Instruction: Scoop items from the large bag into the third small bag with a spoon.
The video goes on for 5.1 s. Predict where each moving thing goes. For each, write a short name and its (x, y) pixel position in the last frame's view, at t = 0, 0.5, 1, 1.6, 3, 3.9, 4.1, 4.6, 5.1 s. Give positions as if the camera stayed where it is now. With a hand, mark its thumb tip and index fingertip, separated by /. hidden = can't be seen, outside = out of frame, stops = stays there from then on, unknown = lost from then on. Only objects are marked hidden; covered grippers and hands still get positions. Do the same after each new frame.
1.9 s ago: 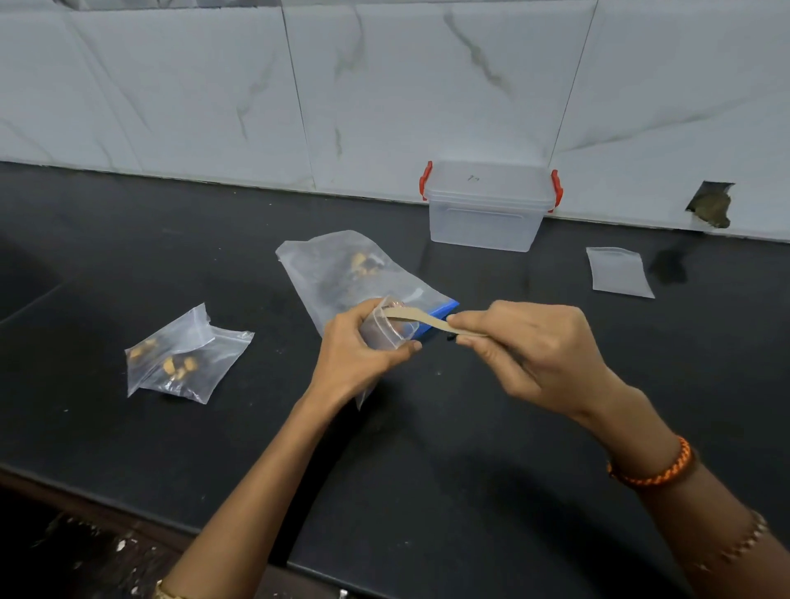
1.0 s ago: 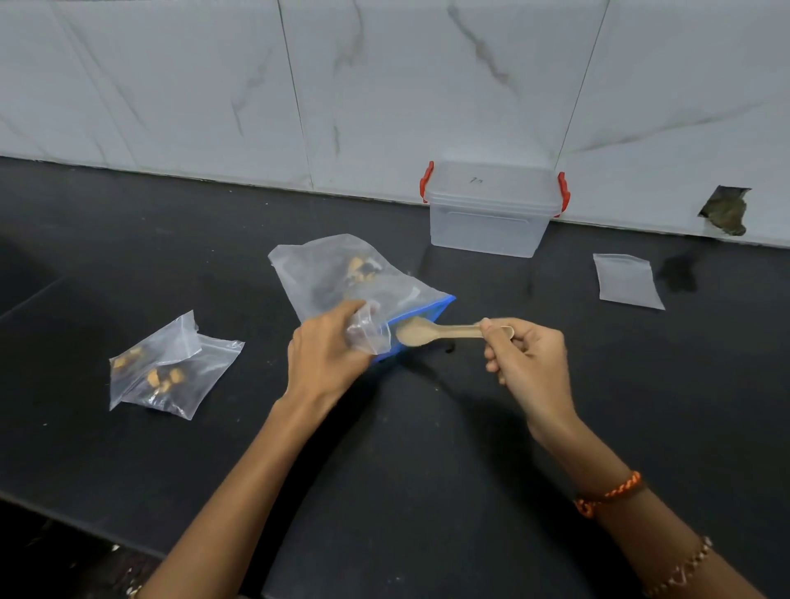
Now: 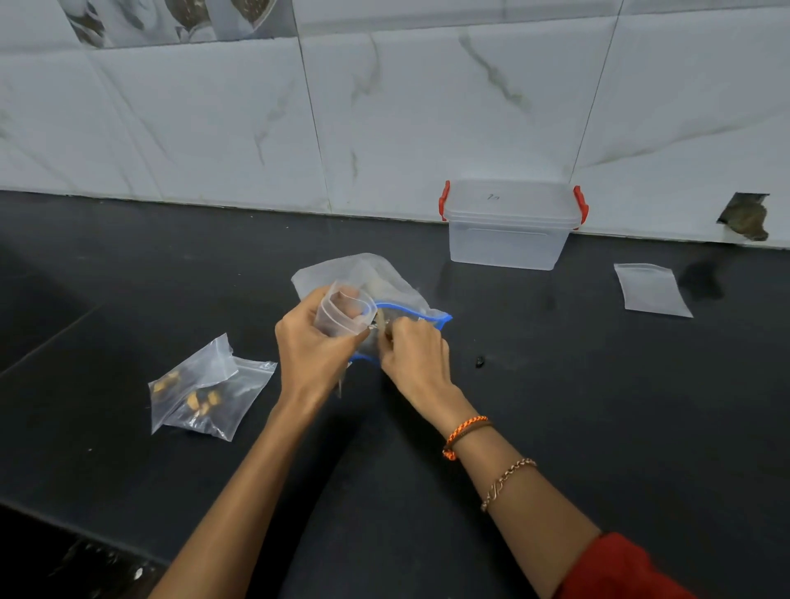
wooden spoon: (383, 333) (382, 342) (408, 331) (437, 357) (457, 361) (474, 358) (435, 343) (387, 341) (362, 349)
large clear bag with blue zipper: (370, 294) (360, 300) (354, 301) (360, 309) (361, 315) (361, 315) (363, 309) (350, 296) (348, 302)
small clear zip bag: (343, 329) (343, 325) (332, 328) (348, 344) (409, 378) (379, 361) (371, 360) (325, 338) (327, 350)
left hand: (372, 313)/(361, 298) (373, 314)/(358, 298) (361, 312)/(346, 296) (375, 336)/(361, 316) (443, 387)/(440, 349) (371, 357)/(374, 323) (371, 350)/(372, 325) (351, 324)/(343, 309) (359, 341)/(348, 322)
right hand: (387, 332)/(392, 340) (363, 337)/(371, 357) (420, 326)/(414, 339) (464, 350)/(459, 367) (463, 363)/(456, 347) (500, 347)/(497, 369) (451, 330)/(448, 347) (386, 341)/(396, 345) (352, 345)/(369, 364)

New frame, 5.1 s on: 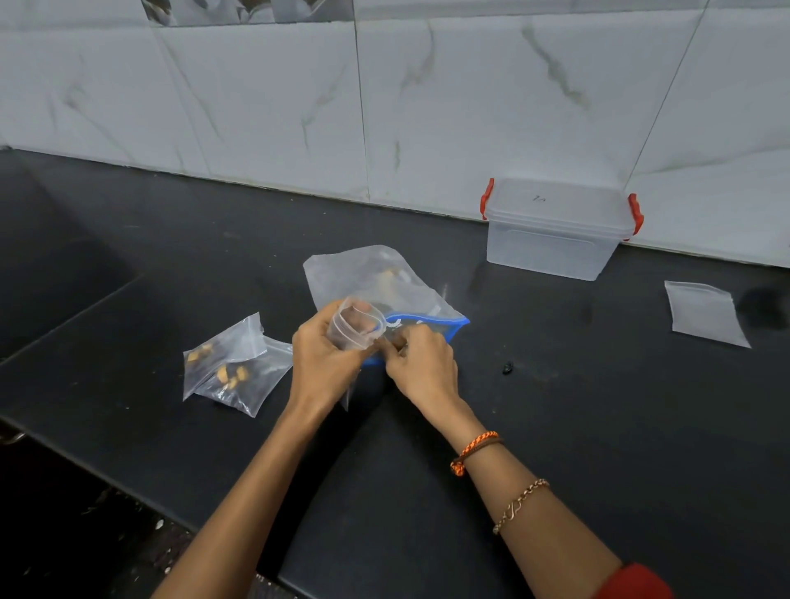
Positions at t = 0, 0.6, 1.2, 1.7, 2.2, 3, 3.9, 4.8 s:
wooden spoon: (389, 342) (378, 336) (404, 333) (433, 332) (394, 333) (397, 338) (486, 352) (466, 348)
large clear bag with blue zipper: (380, 294) (381, 304) (376, 310) (379, 307) (371, 295) (368, 297) (373, 310) (373, 310)
small clear zip bag: (354, 340) (323, 326) (306, 333) (360, 358) (328, 348) (315, 340) (368, 371) (422, 368)
left hand: (387, 334)/(378, 314) (352, 307)/(351, 300) (333, 314)/(324, 308) (398, 370)/(366, 331) (356, 344)/(344, 344) (345, 327)/(338, 317) (386, 372)/(381, 344) (453, 370)/(447, 338)
right hand: (379, 337)/(394, 358) (380, 348)/(385, 359) (417, 341)/(412, 353) (443, 335)/(443, 368) (396, 336)/(407, 352) (409, 342)/(402, 359) (511, 346)/(514, 365) (451, 349)/(449, 339)

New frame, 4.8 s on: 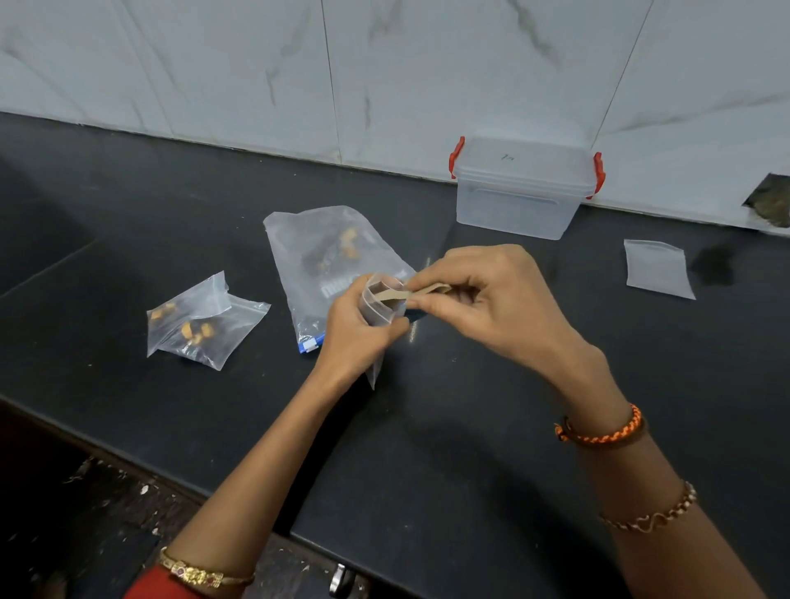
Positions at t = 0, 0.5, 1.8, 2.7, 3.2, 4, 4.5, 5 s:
wooden spoon: (417, 293) (459, 242) (376, 280) (336, 288) (335, 284) (408, 293) (354, 287) (365, 289)
large clear bag with blue zipper: (333, 264) (333, 264) (341, 249) (325, 252) (323, 249) (337, 254) (348, 273) (358, 274)
small clear zip bag: (381, 319) (379, 309) (317, 296) (274, 283) (266, 281) (314, 291) (285, 301) (295, 272)
left hand: (411, 320)/(406, 289) (405, 312)/(399, 278) (344, 288)/(335, 281) (306, 271)/(294, 255) (300, 264)/(281, 246) (348, 280)/(334, 268) (322, 278)/(308, 272) (323, 255)/(306, 268)
right hand: (402, 292)/(403, 285) (484, 218)/(483, 232) (381, 277)/(382, 301) (343, 290)/(346, 308) (348, 285)/(341, 295) (433, 292)/(425, 306) (371, 306)/(373, 317) (376, 301)/(377, 298)

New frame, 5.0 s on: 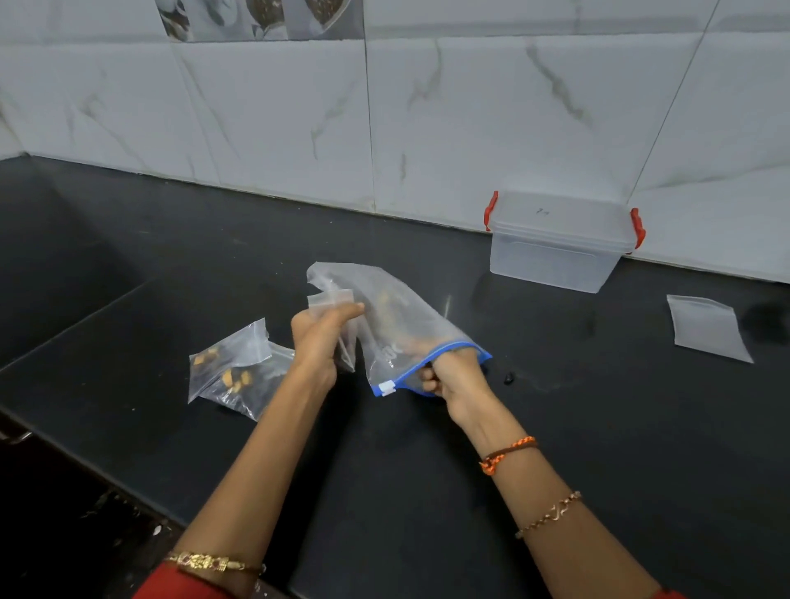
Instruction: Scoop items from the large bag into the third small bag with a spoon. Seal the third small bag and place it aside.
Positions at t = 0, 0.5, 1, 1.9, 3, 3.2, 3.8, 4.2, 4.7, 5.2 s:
wooden spoon: (402, 341) (467, 363) (495, 375) (581, 395) (605, 377) (596, 386) (595, 390) stops
large clear bag with blue zipper: (395, 325) (387, 330) (393, 328) (378, 332) stops
small clear zip bag: (336, 324) (308, 342) (354, 364) (499, 407) (493, 383) (509, 382) (523, 390) (551, 409) (552, 421) (555, 434)
left hand: (363, 307)/(347, 321) (338, 324)/(325, 315) (393, 338)/(384, 313) (517, 422)/(524, 379) (531, 397)/(517, 343) (561, 391)/(529, 335) (504, 343)/(529, 354) (540, 358)/(549, 369) (537, 368)/(536, 379) (552, 385)/(560, 388)
right hand: (413, 353)/(416, 351) (490, 364)/(478, 375) (534, 372)/(523, 382) (618, 379)/(615, 398) (633, 388)/(631, 393) (632, 400)/(617, 395) (640, 391)/(657, 389) (575, 385)/(562, 388) (582, 387)/(578, 410) (570, 401)/(564, 399)

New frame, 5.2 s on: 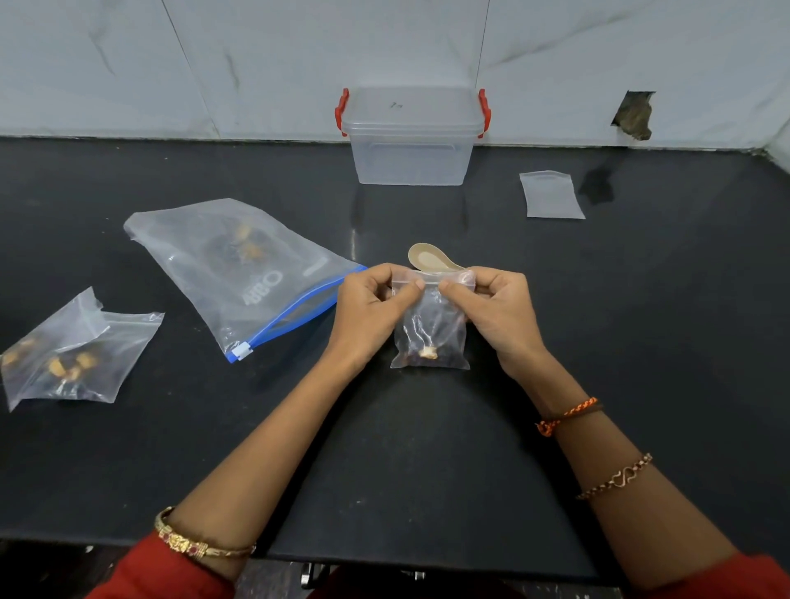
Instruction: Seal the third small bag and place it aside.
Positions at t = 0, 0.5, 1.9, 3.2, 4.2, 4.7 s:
small clear zip bag: (431, 320) (433, 324) (426, 324) (431, 330) (14, 389) outside
left hand: (421, 276)/(427, 276) (424, 285)/(431, 282) (416, 283)/(427, 284) (424, 289)/(425, 287) outside outside
right hand: (439, 287)/(433, 286) (442, 283)/(432, 280) (454, 277)/(439, 276) (454, 285)/(447, 282) (59, 346)/(49, 365) (2, 354)/outside

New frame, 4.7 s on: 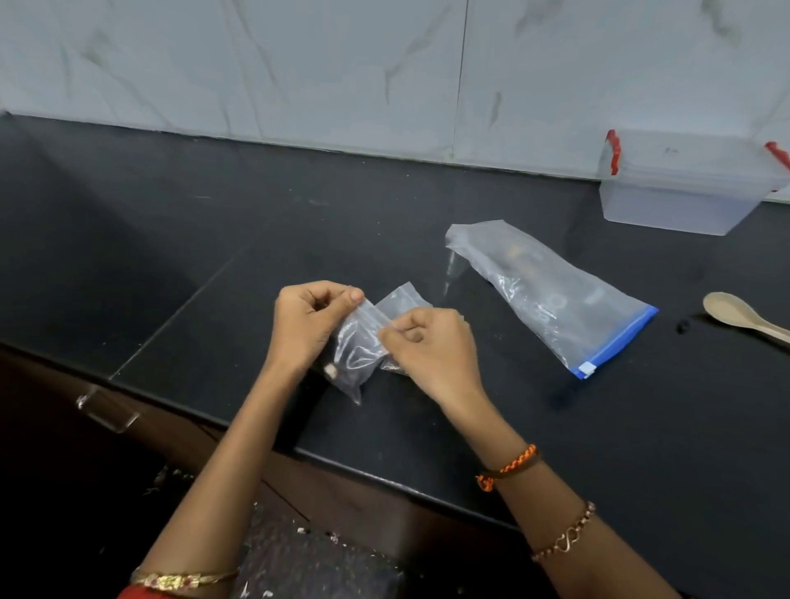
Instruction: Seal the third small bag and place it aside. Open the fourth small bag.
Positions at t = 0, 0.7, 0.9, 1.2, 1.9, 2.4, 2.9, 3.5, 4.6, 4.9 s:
small clear zip bag: (355, 350) (393, 343) stops
small clear zip bag: outside outside outside outside outside outside outside (767, 335) (766, 363) (761, 368)
left hand: (360, 291)/(362, 299) (379, 281)/(370, 267) (414, 264)/(418, 262) (628, 249)/(638, 258) outside outside outside (742, 305)/(769, 324) outside outside
right hand: (382, 329)/(380, 334) (433, 308)/(443, 309) (475, 301)/(477, 316) (693, 271)/(689, 298) outside outside outside outside (787, 354)/(747, 355) (755, 382)/(731, 355)

